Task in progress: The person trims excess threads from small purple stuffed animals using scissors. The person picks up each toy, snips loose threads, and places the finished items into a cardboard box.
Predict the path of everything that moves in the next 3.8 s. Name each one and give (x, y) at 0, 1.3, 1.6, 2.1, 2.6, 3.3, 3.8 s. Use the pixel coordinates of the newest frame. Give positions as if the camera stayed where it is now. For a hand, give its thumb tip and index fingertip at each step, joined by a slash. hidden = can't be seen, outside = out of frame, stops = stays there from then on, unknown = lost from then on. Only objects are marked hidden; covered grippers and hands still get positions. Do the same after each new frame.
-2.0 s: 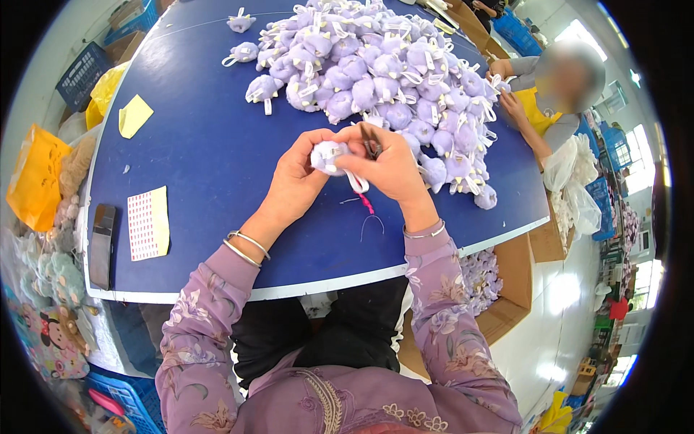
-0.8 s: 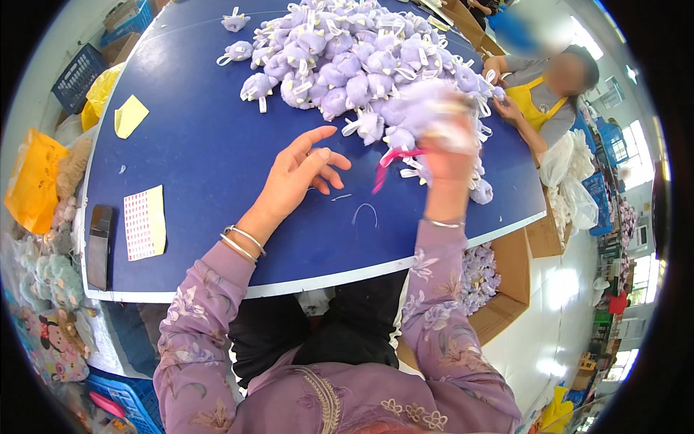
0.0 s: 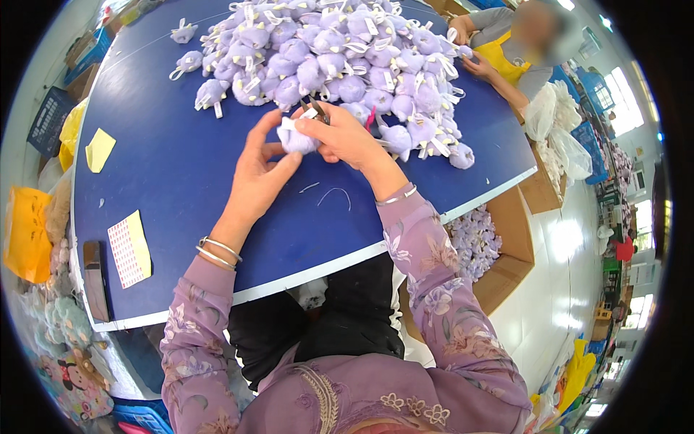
thread snips with pink cord: (319, 112) (320, 115) (321, 116) (323, 118) (324, 119) (325, 131) (370, 112)
small purple plush toy: (298, 135) (283, 140) (476, 86) hidden hidden hidden hidden
small purple plush toy: hidden hidden (362, 125) (358, 129) (303, 146) (287, 145) (290, 143)
left hand: (298, 156)/(287, 121) (258, 128)/(290, 131) (257, 126)/(290, 124) (282, 138)/(299, 135) (299, 162)/(299, 129) (288, 158)/(289, 129) (286, 155)/(286, 128)
right hand: (301, 123)/(301, 122) (301, 130)/(296, 126) (455, 93)/(422, 71) (355, 135)/(364, 111) (307, 124)/(311, 141) (299, 144)/(303, 134) (339, 134)/(338, 138)

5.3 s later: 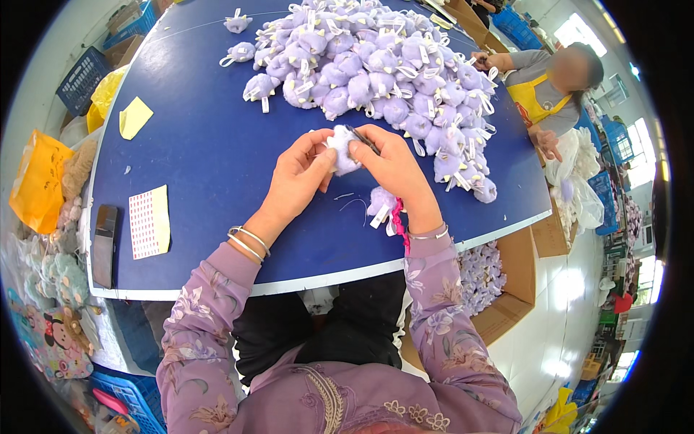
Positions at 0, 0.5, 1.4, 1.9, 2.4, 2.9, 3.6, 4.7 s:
thread snips with pink cord: (364, 140) (512, 163) (352, 138) (359, 145) (363, 138) (363, 139) (366, 128) (384, 135)
small purple plush toy: (343, 151) (582, 173) hidden hidden hidden hidden hidden hidden
small purple plush toy: (383, 202) (383, 202) (331, 159) (331, 152) (331, 145) (331, 145) (332, 140) (341, 143)
left hand: (332, 153)/(336, 138) (321, 148)/(323, 127) (315, 136)/(340, 141) (322, 137)/(332, 143) (319, 134)/(322, 136) (310, 130)/(313, 141) (311, 130)/(313, 142) (323, 153)/(315, 153)
right hand: (347, 150)/(346, 141) (541, 160)/(487, 107) (347, 146)/(338, 146) (336, 160)/(344, 151) (341, 155)/(347, 146) (340, 153)/(346, 146) (354, 141)/(354, 142) (356, 148)/(365, 143)

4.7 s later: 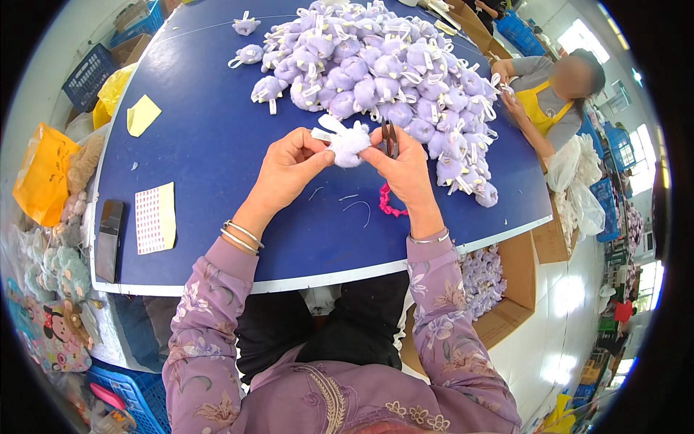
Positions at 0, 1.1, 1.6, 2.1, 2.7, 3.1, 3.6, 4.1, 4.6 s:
thread snips with pink cord: (389, 139) (369, 141) (508, 150) (391, 117) (358, 135) (357, 133) (358, 140) (358, 139) (371, 126)
small purple plush toy: (348, 145) (336, 146) (624, 262) hidden hidden hidden hidden hidden hidden
small purple plush toy: (268, 89) (268, 89) (270, 88) (316, 147) (325, 140) (325, 141) (329, 142) (329, 142) (345, 130)
small purple plush toy: hidden (307, 92) (307, 92) (308, 126) (311, 178) (310, 176) (314, 174) (311, 175) (317, 156)
left hand: (330, 154)/(323, 154) (338, 158)/(332, 138) (290, 92)/(284, 75) (326, 163)/(315, 132) (315, 134)/(327, 150) (311, 136)/(325, 154) (317, 141)/(327, 152) (308, 137)/(325, 150) (306, 139)/(319, 128)
right hand: (362, 150)/(371, 146) (346, 153)/(357, 141) (527, 159)/(494, 106) (377, 121)/(368, 134) (343, 147)/(331, 130) (338, 142)/(335, 142) (334, 152)/(333, 137) (335, 154)/(334, 135) (350, 135)/(351, 135)

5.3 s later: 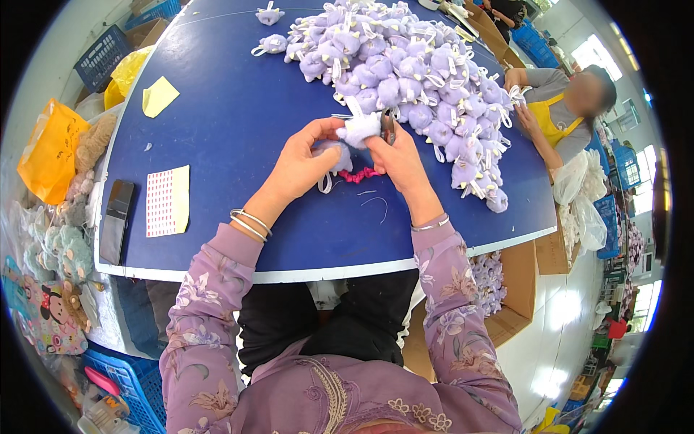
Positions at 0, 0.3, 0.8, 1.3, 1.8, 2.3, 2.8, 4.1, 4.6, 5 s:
thread snips with pink cord: (388, 127) (369, 142) (373, 139) (432, 122) (428, 103) (424, 89) (389, 101) (377, 112) (357, 132) (340, 145)
small purple plush toy: (360, 129) (342, 140) (346, 139) (624, 246) hidden hidden hidden hidden hidden hidden
small purple plush toy: (334, 158) (336, 174) (336, 174) (336, 174) (329, 173) hidden hidden hidden hidden hidden
small purple plush toy: hidden hidden hidden hidden hidden (406, 101) (344, 138) (322, 195) (302, 142) (314, 152)
left hand: (337, 151)/(342, 125) (349, 153)/(340, 123) (345, 147)/(342, 122) (310, 116)/(315, 104) (303, 110)/(313, 104) (299, 109)/(311, 107) (296, 109)/(306, 107) (321, 208)/(347, 181) (295, 123)/(314, 121) (305, 121)/(322, 128)
right hand: (364, 136)/(365, 129) (350, 151)/(351, 137) (349, 148)/(350, 133) (415, 141)/(405, 112) (333, 176)/(339, 153) (407, 94)/(407, 81) (372, 109)/(360, 106) (355, 117)/(370, 108) (335, 141)/(331, 136) (318, 159)/(317, 146)

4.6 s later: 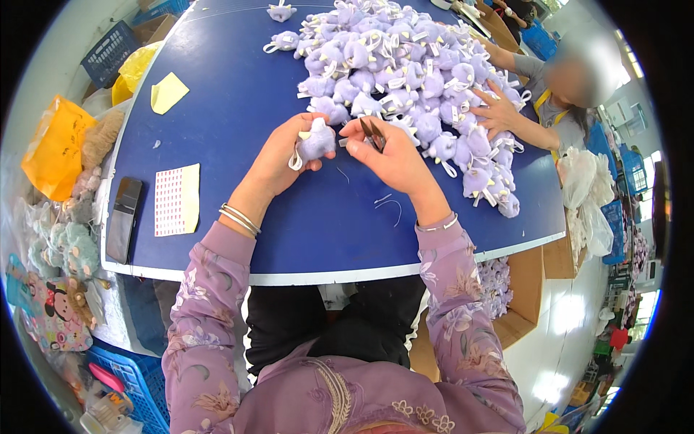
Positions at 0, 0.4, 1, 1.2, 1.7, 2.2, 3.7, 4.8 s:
thread snips with pink cord: (372, 133) (354, 146) (354, 169) (360, 170) (360, 176) (375, 156) (361, 157) (354, 166)
small purple plush toy: (316, 142) (327, 152) (548, 294) hidden hidden hidden hidden hidden
pile of purple plush toys: (404, 78) (404, 78) (404, 78) (404, 78) (403, 87) (408, 106) (398, 126) (398, 126)
white paper slip: hidden hidden outside outside outside hidden hidden (442, 37)
small purple plush toy: (326, 110) (326, 110) (326, 110) (326, 110) (329, 113) (326, 147) (325, 180) (325, 180)
small purple plush toy: hidden hidden hidden hidden hidden (303, 137) (301, 160) (301, 160)
left hand: (309, 122)/(328, 120) (319, 120)/(335, 127) (244, 46)/(253, 46) (257, 22)/(261, 22) (349, 25)/(352, 24) (360, 57)/(358, 43) (336, 25)/(337, 20) (426, 6)/(444, 23)
right hand: (349, 142)/(346, 136) (332, 160)/(331, 146) (336, 172)/(330, 186) (341, 171)/(332, 184) (342, 172)/(335, 186) (358, 153)/(354, 160) (348, 150)/(344, 161) (342, 165)/(341, 163)

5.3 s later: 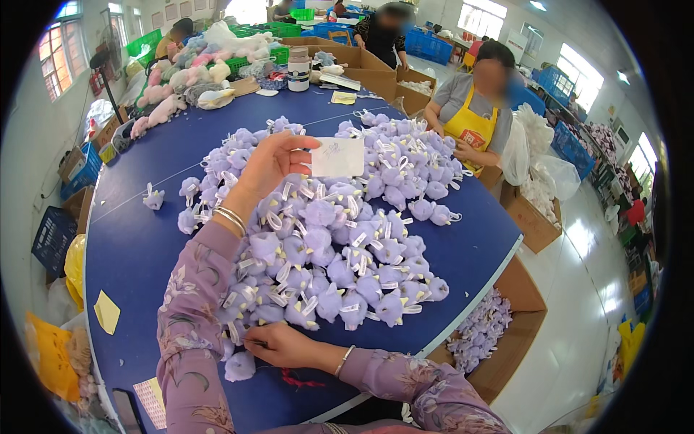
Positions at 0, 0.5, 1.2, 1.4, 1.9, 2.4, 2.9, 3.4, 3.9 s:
thread snips with pink cord: (258, 343) (259, 342) (274, 343) (275, 345) (279, 330) (271, 312) (303, 340) (311, 340) (318, 339)
pile of purple plush toys: (320, 228) (320, 228) (320, 228) (320, 228) (310, 231) (297, 225) (281, 287) stops
white paper slip: (337, 157) (401, 165) (397, 172) stops
small purple plush toy: (240, 367) (240, 367) (240, 367) (240, 367) (240, 367) (240, 367) (240, 367) (280, 378) (301, 353)
small purple plush toy: (224, 349) (224, 349) (224, 349) (224, 349) (224, 349) (224, 349) (223, 351) (237, 370) (255, 390)
left hand: (286, 132)/(312, 144) (347, 189)/(349, 182) (170, 170)/(176, 168) (126, 189)/(127, 186) (223, 184)/(233, 179) (185, 233)/(201, 223) (186, 312)/(207, 297) (262, 367)/(252, 337) (248, 376)/(238, 356)
right hand: (249, 347)/(248, 342) (252, 348)/(251, 344) (260, 348)/(258, 346) (259, 351)/(260, 349) (260, 331)/(262, 339) (261, 315)/(265, 319) (289, 346)/(291, 346) (278, 386)/(277, 358) (300, 348)/(300, 329)

